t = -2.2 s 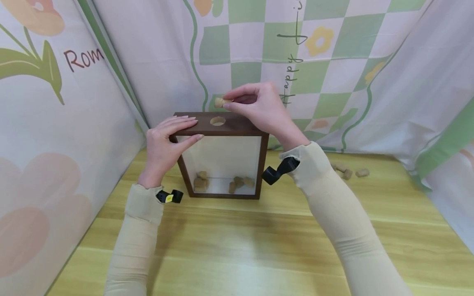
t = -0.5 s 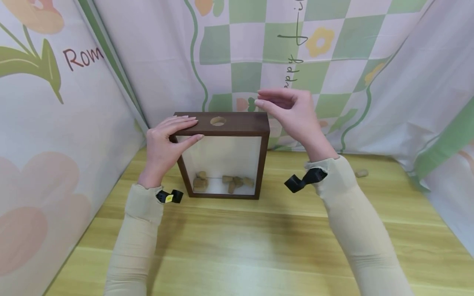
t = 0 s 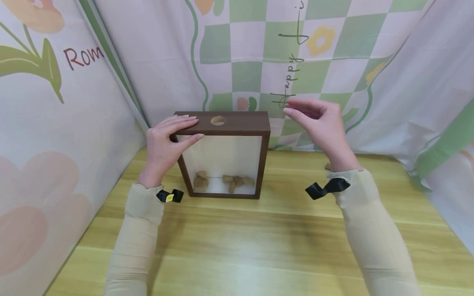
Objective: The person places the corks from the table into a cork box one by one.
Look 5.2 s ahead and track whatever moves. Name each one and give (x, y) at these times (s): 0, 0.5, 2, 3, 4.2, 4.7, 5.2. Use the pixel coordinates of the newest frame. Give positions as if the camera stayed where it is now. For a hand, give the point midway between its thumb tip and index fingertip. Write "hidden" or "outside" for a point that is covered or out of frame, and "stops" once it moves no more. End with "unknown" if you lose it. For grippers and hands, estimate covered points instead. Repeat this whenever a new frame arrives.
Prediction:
right hand: (296, 106) (314, 121) (378, 167) (374, 168) (373, 169) (374, 170) (377, 168)

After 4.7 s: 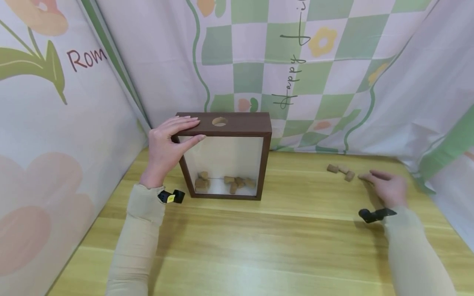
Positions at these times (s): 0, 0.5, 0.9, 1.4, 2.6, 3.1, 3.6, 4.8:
pale tan cork: (364, 176) (365, 173) (368, 161) (357, 145) (306, 122) (278, 117) (253, 111) (220, 120)
right hand: (377, 171) (379, 170) (382, 158) (371, 142) (320, 121) (294, 115) (268, 110) (234, 112)

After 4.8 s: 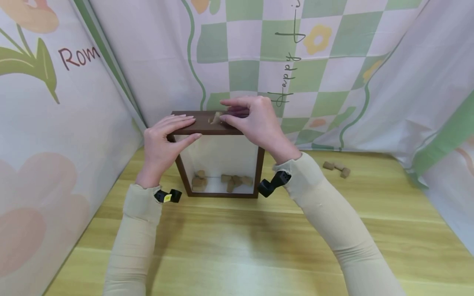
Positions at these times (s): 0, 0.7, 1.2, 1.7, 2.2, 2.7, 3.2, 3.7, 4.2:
right hand: (230, 111) (245, 106) (281, 106) (316, 110) (345, 120) (360, 135) (360, 152) (358, 165) (354, 168)

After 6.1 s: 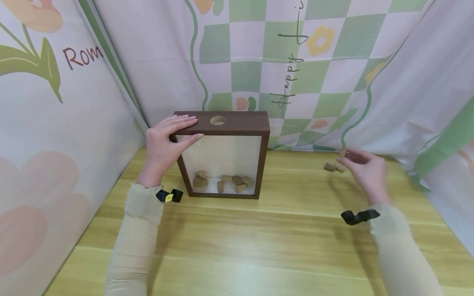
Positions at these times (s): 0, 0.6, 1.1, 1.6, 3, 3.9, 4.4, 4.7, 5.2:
tan cork: (342, 154) (331, 139) (314, 127) (298, 112) (225, 102) (221, 158) hidden hidden hidden
right hand: (352, 153) (342, 139) (326, 127) (310, 112) (237, 104) (230, 108) (248, 96) (270, 99) (313, 113)

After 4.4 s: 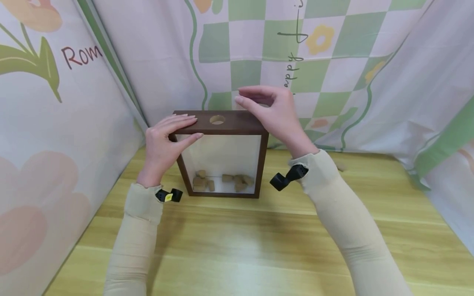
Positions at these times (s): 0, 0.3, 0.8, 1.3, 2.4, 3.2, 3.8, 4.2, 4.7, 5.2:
pale tan cork: (341, 167) (341, 167) (341, 167) (341, 167) (341, 167) (340, 167) (343, 161) (343, 146) (326, 125) (306, 118)
right hand: (248, 95) (270, 98) (313, 112) (344, 129) (352, 160) (352, 163) (354, 158) (355, 143) (340, 126) (321, 120)

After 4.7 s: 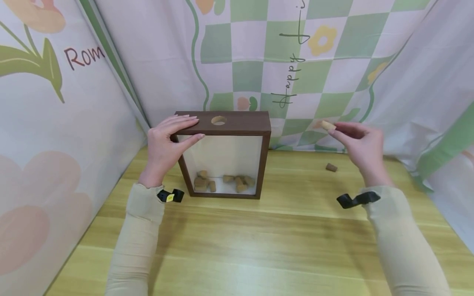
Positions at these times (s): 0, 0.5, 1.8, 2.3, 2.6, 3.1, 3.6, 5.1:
pale tan cork: (328, 127) (308, 120) (224, 111) (216, 136) hidden hidden hidden hidden
right hand: (342, 128) (322, 121) (237, 107) (232, 107) (240, 103) (276, 100) (318, 109) (343, 165)

